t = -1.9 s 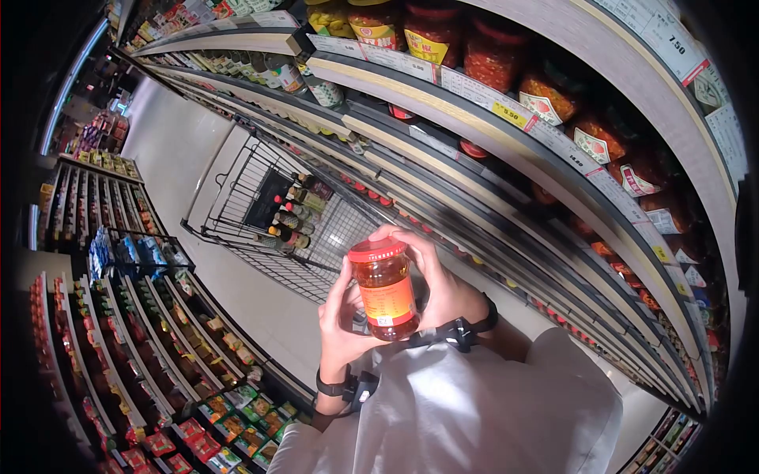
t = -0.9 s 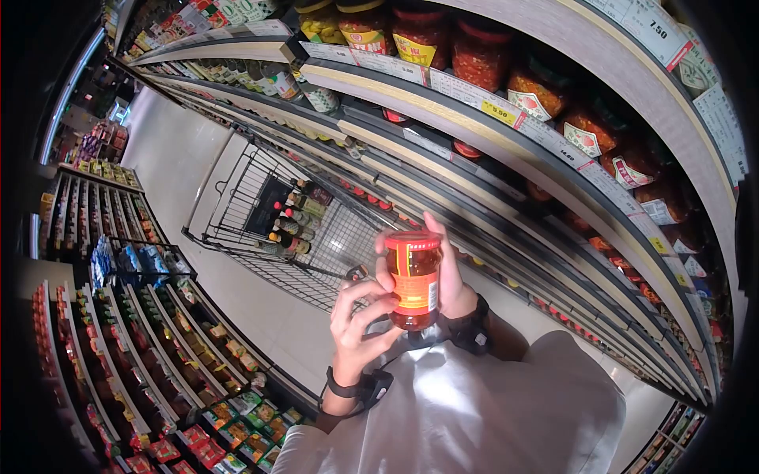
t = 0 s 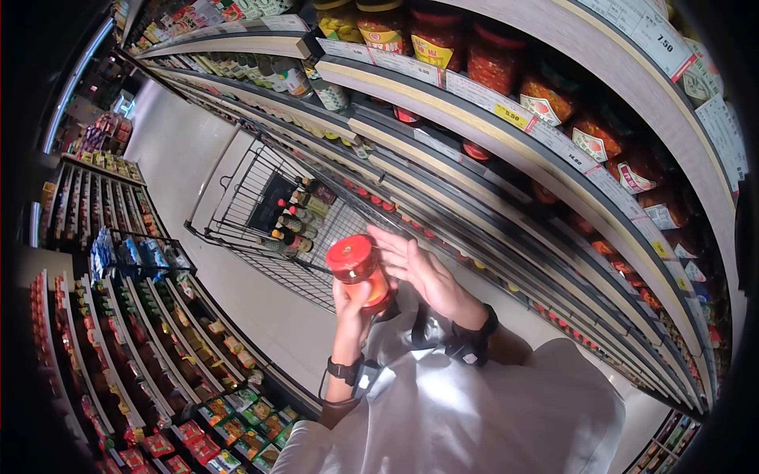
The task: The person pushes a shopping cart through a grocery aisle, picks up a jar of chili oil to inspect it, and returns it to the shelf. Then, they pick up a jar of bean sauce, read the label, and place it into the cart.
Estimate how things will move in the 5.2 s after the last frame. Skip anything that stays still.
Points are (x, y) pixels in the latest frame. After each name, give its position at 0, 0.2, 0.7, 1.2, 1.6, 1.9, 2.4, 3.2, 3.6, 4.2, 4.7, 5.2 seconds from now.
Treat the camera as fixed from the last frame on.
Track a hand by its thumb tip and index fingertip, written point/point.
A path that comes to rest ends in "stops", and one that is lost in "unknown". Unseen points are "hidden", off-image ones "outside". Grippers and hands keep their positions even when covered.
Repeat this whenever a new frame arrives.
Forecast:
red-lidded jar with orange label: (359, 275) (358, 287) (372, 288) (323, 261) (318, 263) (316, 262) (315, 261) (315, 258) (309, 261) stops
wire shopping cart: (296, 219) (296, 219) (296, 219) (285, 227) (281, 229) (280, 227) (278, 226) (281, 223) (280, 222) (324, 244) (325, 245) (318, 241)
left hand: (362, 281)/(365, 257) (316, 277)/(373, 274) (323, 289)/(334, 281) (304, 290)/(298, 287) (302, 288)/(301, 287) (302, 287)/(301, 285) (302, 287)/(299, 286) (303, 286)/(302, 285) (309, 289)/(305, 286) (350, 316)/(328, 304) (395, 323)/(388, 299) (391, 328)/(384, 302)
right hand: (415, 236)/(376, 227) (396, 239)/(373, 230) (330, 279)/(331, 259) (288, 263)/(288, 249) (289, 263)/(286, 253) (289, 260)/(284, 253) (289, 257)/(285, 252) (292, 260)/(283, 255) (358, 275)/(359, 272) (502, 336)/(501, 328) (515, 356)/(513, 351) (489, 402)/(487, 398)

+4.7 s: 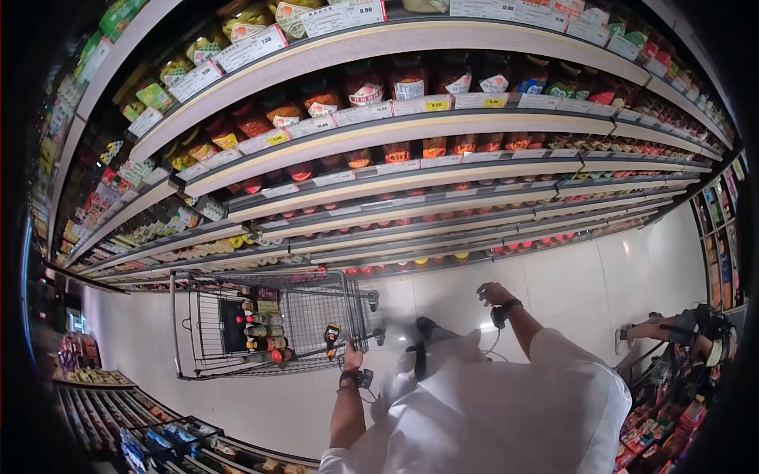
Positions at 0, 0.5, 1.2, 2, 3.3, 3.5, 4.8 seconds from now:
wire shopping cart: (273, 325) (265, 326) (288, 328) (299, 334) (325, 332) (325, 335) (326, 340)
left hand: (364, 348)/(347, 335) (364, 353)/(345, 338) (373, 363)/(351, 351) (399, 373)/(390, 359) (390, 379)/(379, 373) (401, 386)/(385, 381) (405, 389)/(382, 385)
right hand: (481, 297)/(477, 295) (500, 350)/(497, 348) (522, 320)/(517, 320) (508, 329)/(504, 326) (498, 343)/(493, 342) (494, 345)/(488, 344) (474, 360)/(471, 358)

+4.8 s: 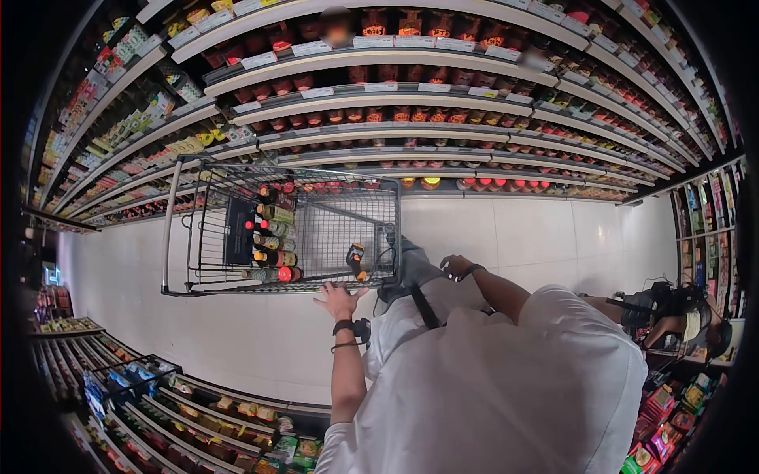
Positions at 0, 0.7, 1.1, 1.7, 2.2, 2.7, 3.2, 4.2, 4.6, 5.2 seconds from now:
chili jar with checkered lid: hidden hidden (369, 118) (362, 116) (369, 214) (361, 248) (363, 260) (361, 258) (360, 255) (363, 251)
wire shopping cart: (288, 231) (285, 228) (283, 227) (278, 226) stops
left hand: (368, 291)/(343, 287) (366, 290)/(343, 290) (364, 290)/(344, 292) (360, 290)/(340, 292) (370, 270)/(334, 233) (397, 286)/(331, 222) (399, 294)/(326, 232) (393, 288)/(322, 234) (391, 283)/(324, 233) (392, 282)/(331, 228)
right hand: (443, 270)/(440, 268) (399, 154)/(392, 136) (365, 120)/(372, 112) (366, 125)/(357, 110) (373, 213)/(370, 194) (363, 219)/(349, 217) (370, 225)/(347, 226) (368, 224)/(346, 221) (371, 220)/(355, 220) (376, 216)/(358, 217)

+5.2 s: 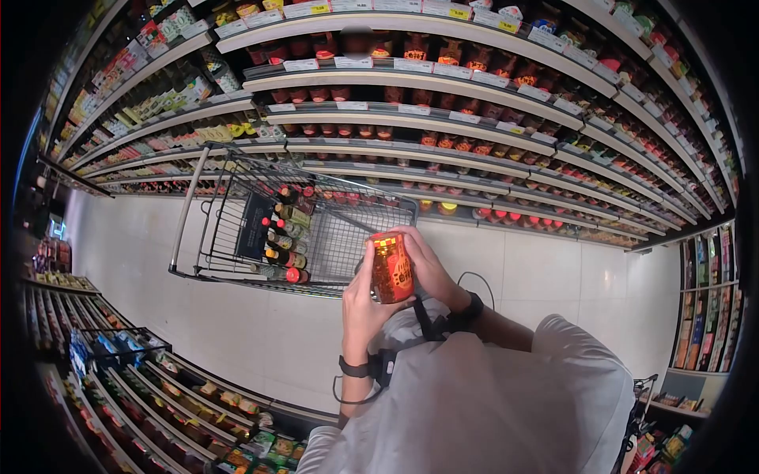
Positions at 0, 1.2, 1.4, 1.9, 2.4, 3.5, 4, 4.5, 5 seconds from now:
right hand: (408, 236)/(390, 234) (421, 235)/(406, 233) (421, 235)/(408, 233) (421, 235)/(408, 235) (420, 236)/(408, 236) (418, 238)/(409, 237) (428, 235)/(413, 236) (431, 236)/(416, 236) (430, 237)/(419, 234)

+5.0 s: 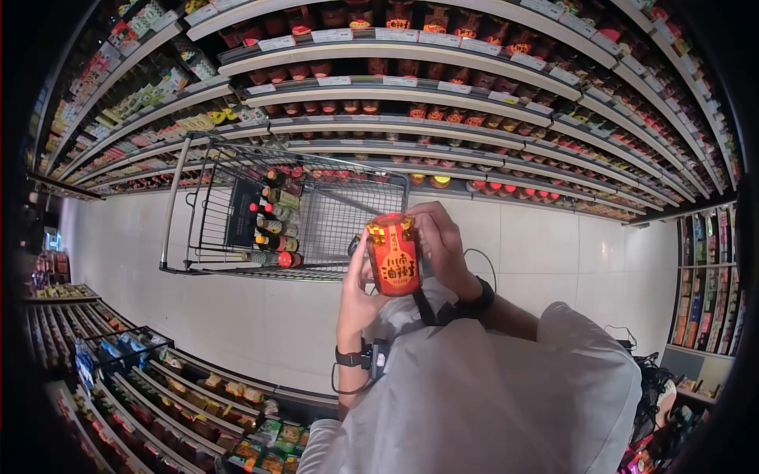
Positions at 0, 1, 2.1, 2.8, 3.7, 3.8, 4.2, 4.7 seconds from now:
chili jar with checkered lid: (394, 254) (397, 256) (407, 251) (405, 248) (373, 238) (369, 237) (361, 252) (359, 256)
left hand: (404, 287)/(363, 230) (397, 289)/(360, 252) (415, 308)/(417, 309) (415, 309)/(418, 307) (381, 276)/(351, 244) (386, 274)/(345, 236) (377, 270)/(339, 233) (368, 272)/(340, 240)
right hand: (423, 216)/(412, 214) (414, 222)/(390, 196) (438, 177)/(352, 212) (438, 173)/(349, 209) (373, 208)/(359, 204) (366, 214)/(362, 203) (360, 224)/(357, 214) (366, 219)/(356, 220)

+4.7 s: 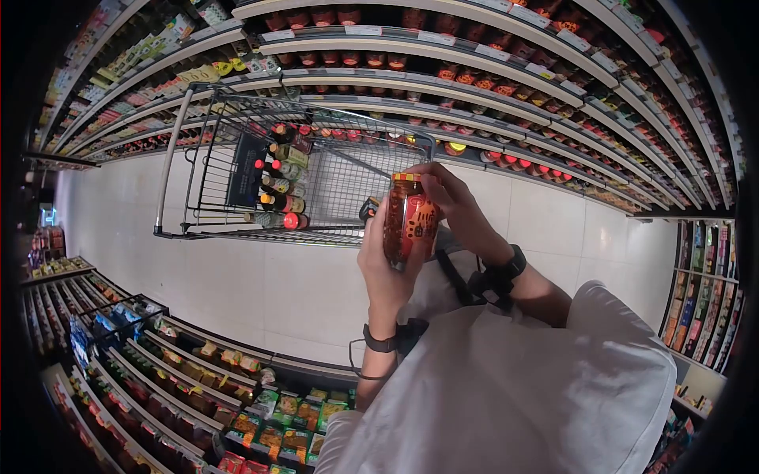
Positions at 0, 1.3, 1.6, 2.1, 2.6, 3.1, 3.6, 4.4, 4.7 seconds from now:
chili jar with checkered lid: (409, 220) (414, 228) (412, 231) (434, 227) (432, 165) (428, 70) (427, 67) (424, 75) (386, 126)
left hand: (416, 240)/(387, 199) (408, 246)/(385, 216) (410, 249)/(384, 219) (438, 266)/(411, 211) (382, 219)/(381, 193) (378, 259)/(362, 242) (383, 260)/(371, 245) (378, 252)/(366, 247) (376, 175)/(355, 154)
right hand: (424, 176)/(406, 178) (445, 174)/(412, 190) (435, 182)/(411, 192) (437, 193)/(428, 193) (428, 164)/(435, 139) (423, 81)/(431, 58) (425, 81)/(433, 55) (419, 89)/(428, 64) (391, 140)/(378, 113)

